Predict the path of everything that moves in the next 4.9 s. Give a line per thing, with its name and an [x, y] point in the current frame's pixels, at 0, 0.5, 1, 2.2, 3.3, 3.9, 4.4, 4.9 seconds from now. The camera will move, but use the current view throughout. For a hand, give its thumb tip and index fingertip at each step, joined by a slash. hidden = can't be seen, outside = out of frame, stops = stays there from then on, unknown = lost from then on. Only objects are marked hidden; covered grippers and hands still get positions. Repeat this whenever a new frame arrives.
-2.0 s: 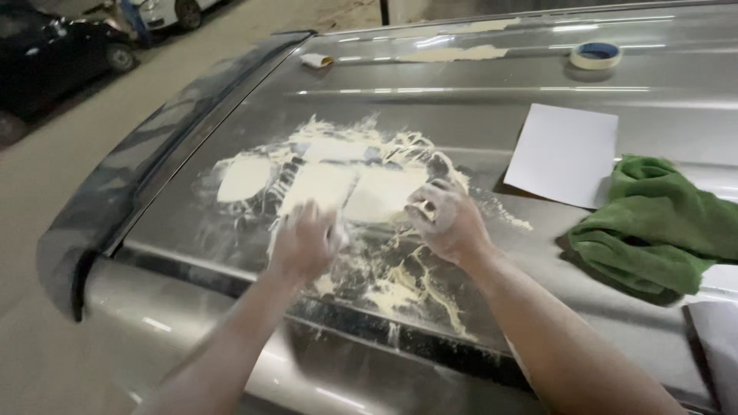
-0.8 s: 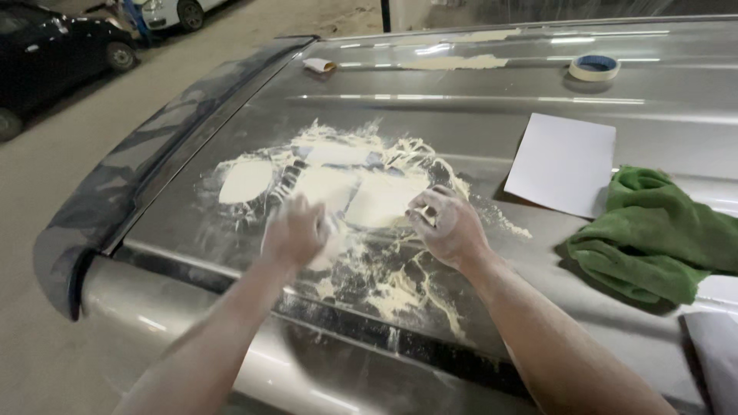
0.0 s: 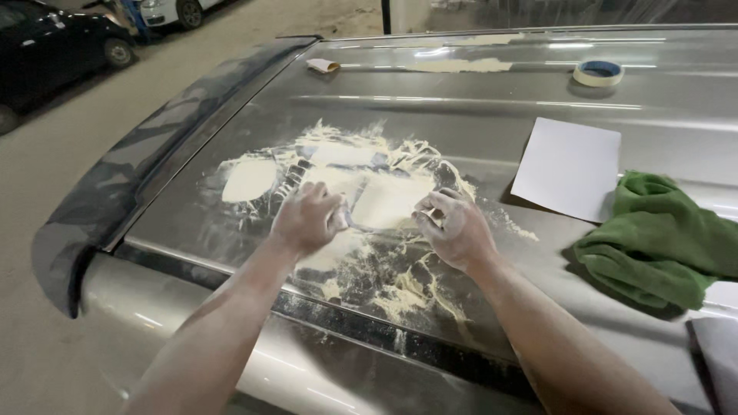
sanding block wrapped in white sandpaper: [326, 216] [342, 232] [351, 237] [330, 219] [290, 190] [293, 213] [315, 219] [330, 224]
left hand: [342, 218]/[340, 214] [351, 226]/[356, 214] [361, 238]/[356, 228] [332, 211]/[337, 200] [298, 185]/[299, 169] [307, 204]/[307, 194] [320, 211]/[322, 196] [337, 220]/[340, 207]
right hand: [419, 215]/[422, 212] [427, 212]/[429, 208] [436, 204]/[437, 204] [437, 201]/[439, 199] [446, 193]/[447, 193] [444, 195]/[446, 195] [448, 190]/[449, 190] [444, 188]/[447, 191]

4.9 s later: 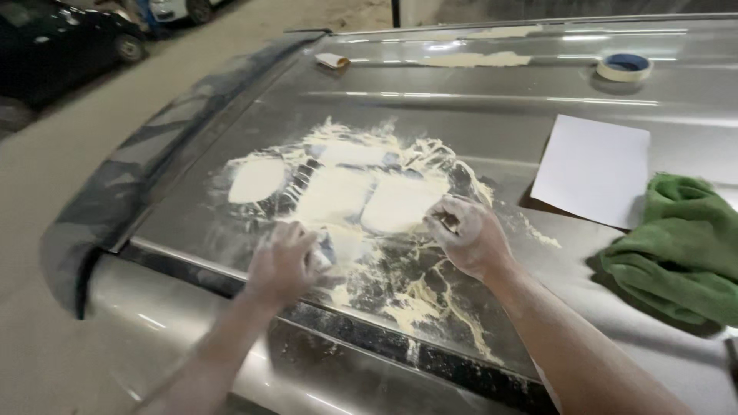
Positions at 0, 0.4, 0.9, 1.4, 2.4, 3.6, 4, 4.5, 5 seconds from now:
sanding block wrapped in white sandpaper: [308, 250] [322, 252] [332, 253] [333, 236] [335, 225] [317, 207] [309, 201] [304, 196] [230, 158]
left hand: [315, 247]/[319, 231] [324, 246]/[326, 233] [340, 255]/[341, 228] [340, 228]/[340, 229] [340, 224]/[344, 218] [319, 206]/[326, 200] [313, 206]/[318, 194] [313, 194]/[314, 185] [217, 136]/[241, 131]
right hand: [427, 216]/[431, 218] [430, 222]/[431, 220] [429, 226]/[432, 228] [428, 229]/[429, 228] [425, 233]/[427, 230] [420, 224]/[424, 224] [419, 221]/[426, 221] [419, 214]/[425, 215] [278, 275]/[304, 210]

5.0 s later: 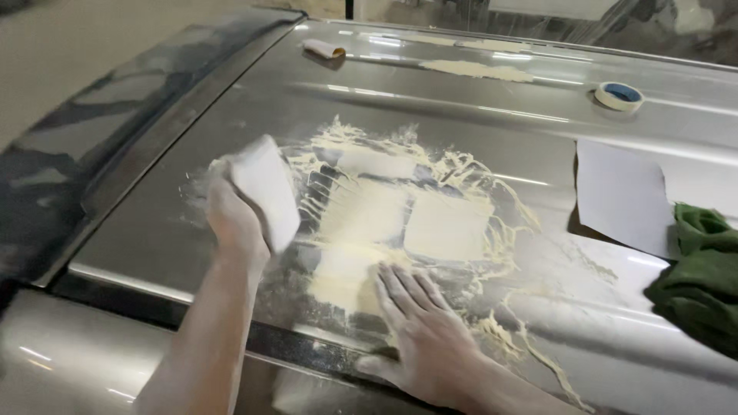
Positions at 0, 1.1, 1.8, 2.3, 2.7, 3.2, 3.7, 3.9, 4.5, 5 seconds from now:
sanding block wrapped in white sandpaper: [264, 194] [380, 235] [418, 271] [423, 275] [413, 272] [384, 258] [365, 268] [348, 232] [372, 248] [394, 263]
left hand: [249, 165]/[280, 158] [354, 217]/[354, 213] [406, 276]/[397, 261] [414, 282]/[404, 274] [336, 258]/[317, 242] [308, 227]/[284, 204] [304, 220]/[282, 201] [304, 220]/[282, 200] [309, 221]/[287, 201] [310, 224]/[291, 205]
right hand: [354, 358]/[377, 269] [404, 287]/[423, 223] [442, 279]/[433, 253] [435, 304]/[433, 248] [412, 293]/[409, 257] [378, 278]/[371, 252] [353, 283]/[346, 259] [340, 251]/[336, 230] [362, 260]/[356, 236] [384, 272]/[377, 250]

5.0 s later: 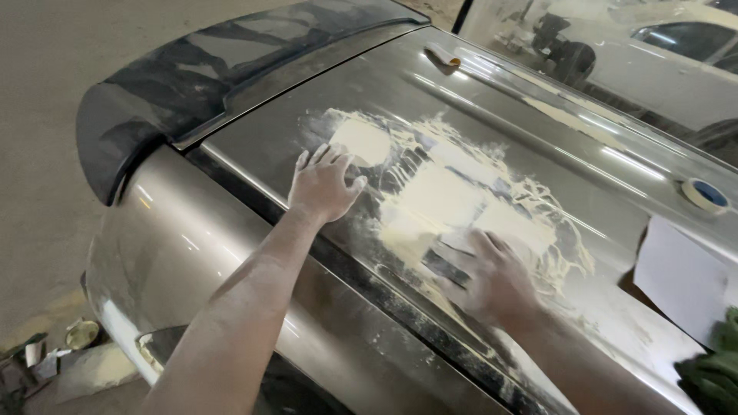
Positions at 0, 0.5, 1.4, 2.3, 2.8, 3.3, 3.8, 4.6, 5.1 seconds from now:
sanding block wrapped in white sandpaper: [451, 263] [459, 253] [423, 239] [580, 311] [581, 308] [552, 293] [532, 309] [524, 315] [518, 315]
left hand: [366, 176]/[352, 148] [371, 178]/[358, 150] [373, 179]/[362, 155] [493, 330]/[468, 258] [511, 329]/[478, 288] [536, 296]/[508, 278] [523, 296]/[530, 272] [507, 288]/[534, 283] [494, 288]/[503, 283]
right hand: [434, 270]/[435, 239] [442, 264]/[443, 233] [409, 248]/[409, 223] [611, 282]/[579, 278] [624, 286]/[587, 265] [598, 285]/[561, 272] [573, 290]/[549, 271] [565, 290]/[554, 296] [569, 297]/[566, 287]

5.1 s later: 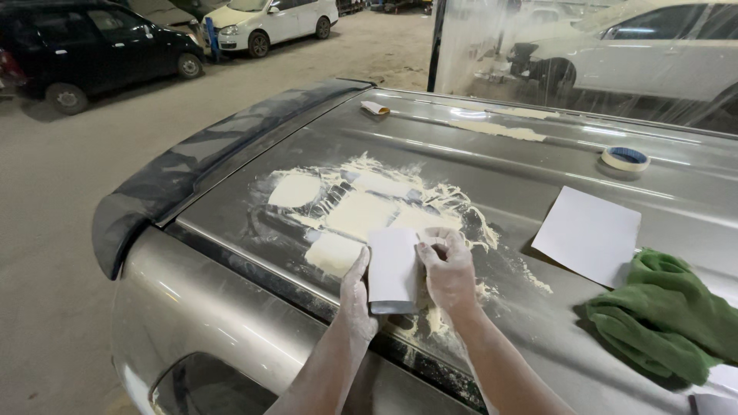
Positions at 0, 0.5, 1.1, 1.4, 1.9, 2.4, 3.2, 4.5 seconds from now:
sanding block wrapped in white sandpaper: [393, 270] [381, 263] [376, 258] [370, 256] [369, 252] [368, 255] [321, 250] [324, 241]
left hand: [364, 250]/[387, 250] [357, 247]/[382, 243] [342, 243]/[374, 233] [343, 243]/[368, 232] [353, 248]/[367, 232] [331, 237]/[367, 227] [343, 241]/[332, 227] [346, 231]/[335, 215]
right hand: [424, 243]/[424, 237] [376, 284]/[406, 239] [372, 314]/[401, 237] [372, 309]/[401, 245] [375, 293]/[385, 244] [379, 291]/[378, 256] [393, 272]/[397, 249] [376, 302]/[375, 278]

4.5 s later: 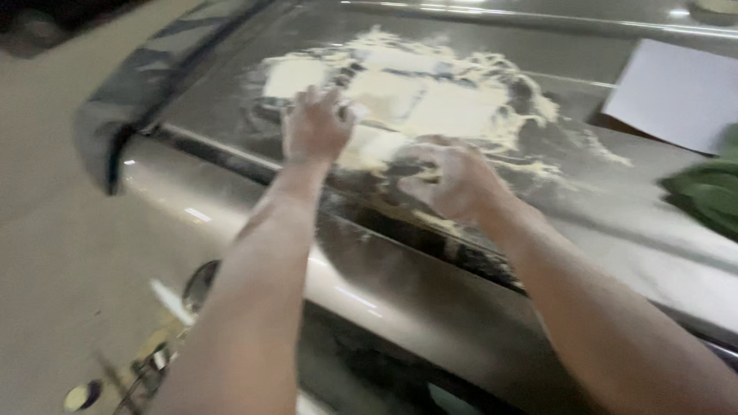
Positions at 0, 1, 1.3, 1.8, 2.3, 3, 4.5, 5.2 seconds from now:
sanding block wrapped in white sandpaper: [331, 116] [334, 115] [342, 121] [349, 118] [344, 109] [327, 138] [332, 121] [364, 149]
left hand: [359, 97]/[342, 79] [363, 96]/[346, 82] [376, 104]/[359, 88] [375, 112]/[360, 102] [384, 112]/[366, 92] [358, 125]/[349, 109] [366, 129]/[351, 109] [388, 148]/[385, 121]
right hand: [404, 187]/[401, 161] [483, 141]/[477, 137] [490, 135]/[487, 134] [467, 135]/[470, 127] [465, 139]/[466, 133] [471, 144]/[472, 137] [460, 147]/[463, 141] [460, 150]/[461, 141]

